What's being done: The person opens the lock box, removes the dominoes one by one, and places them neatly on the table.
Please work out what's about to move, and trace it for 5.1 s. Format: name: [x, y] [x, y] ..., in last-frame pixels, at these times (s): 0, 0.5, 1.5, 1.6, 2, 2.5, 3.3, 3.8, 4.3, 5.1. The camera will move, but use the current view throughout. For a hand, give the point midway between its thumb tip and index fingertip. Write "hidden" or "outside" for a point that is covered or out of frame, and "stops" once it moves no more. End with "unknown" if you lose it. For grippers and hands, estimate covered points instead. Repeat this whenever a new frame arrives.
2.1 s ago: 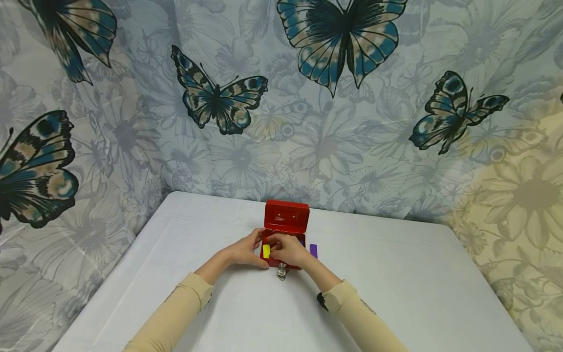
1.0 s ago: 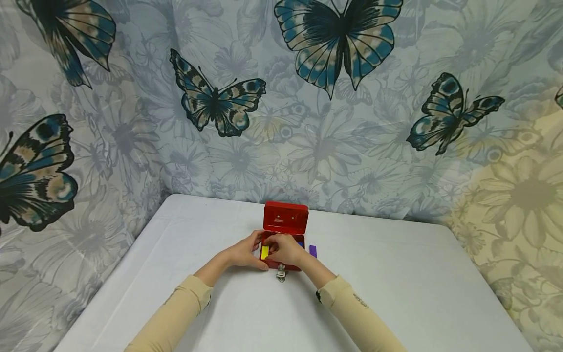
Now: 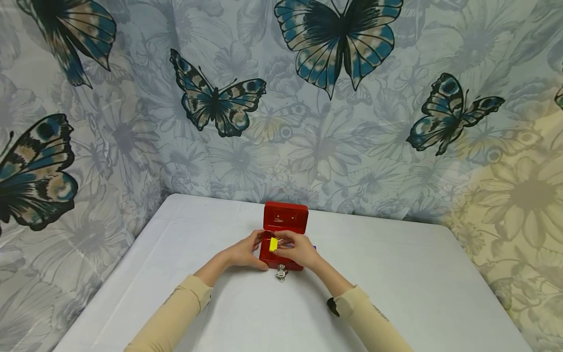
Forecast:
yellow domino: [274, 244] [281, 242] [313, 248] [315, 248] [321, 251] stops
right hand: [281, 244] [289, 242] [321, 246] [324, 247] [329, 250] stops

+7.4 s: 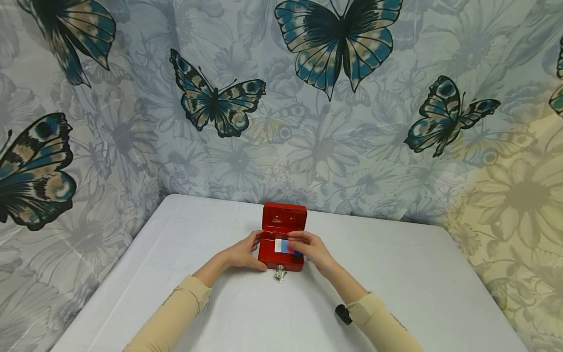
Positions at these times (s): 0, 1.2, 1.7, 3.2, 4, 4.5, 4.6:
white domino: [278, 245] [278, 245] [275, 248] [270, 250] [267, 252] stops
right hand: [296, 240] [286, 248] [284, 249] [282, 247] [278, 250] stops

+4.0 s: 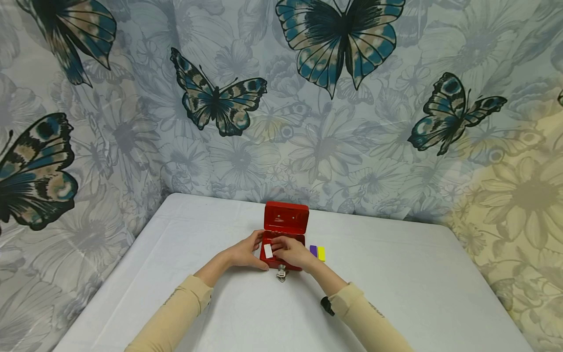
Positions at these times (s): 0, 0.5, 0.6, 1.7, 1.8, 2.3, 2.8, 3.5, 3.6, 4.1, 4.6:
white domino: [268, 251] [266, 252] [266, 252] [265, 252] [266, 252] [267, 251] [271, 249] [283, 245] [284, 244] [294, 245] [306, 245]
right hand: [280, 250] [278, 251] [277, 252] [275, 253] [275, 254] [276, 253] [280, 252] [290, 248] [292, 247] [302, 247] [315, 247]

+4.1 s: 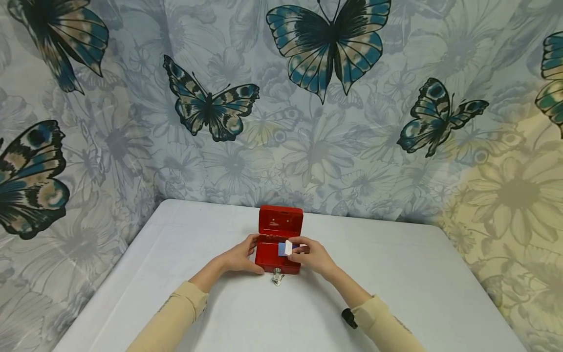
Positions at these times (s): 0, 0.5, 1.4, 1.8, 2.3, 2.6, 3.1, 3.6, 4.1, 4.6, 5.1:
white domino: [289, 247] [301, 248] [322, 253] stops
right hand: [296, 249] [309, 249] [331, 255] stops

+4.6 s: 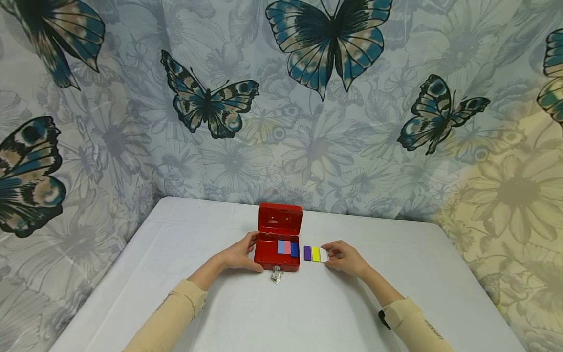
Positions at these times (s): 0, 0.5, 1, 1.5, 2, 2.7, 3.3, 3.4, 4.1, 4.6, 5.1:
right hand: [332, 257] [332, 257] [333, 253] [334, 250] [333, 245] [324, 245] [312, 241] [310, 241] [297, 241] [290, 244] [287, 245]

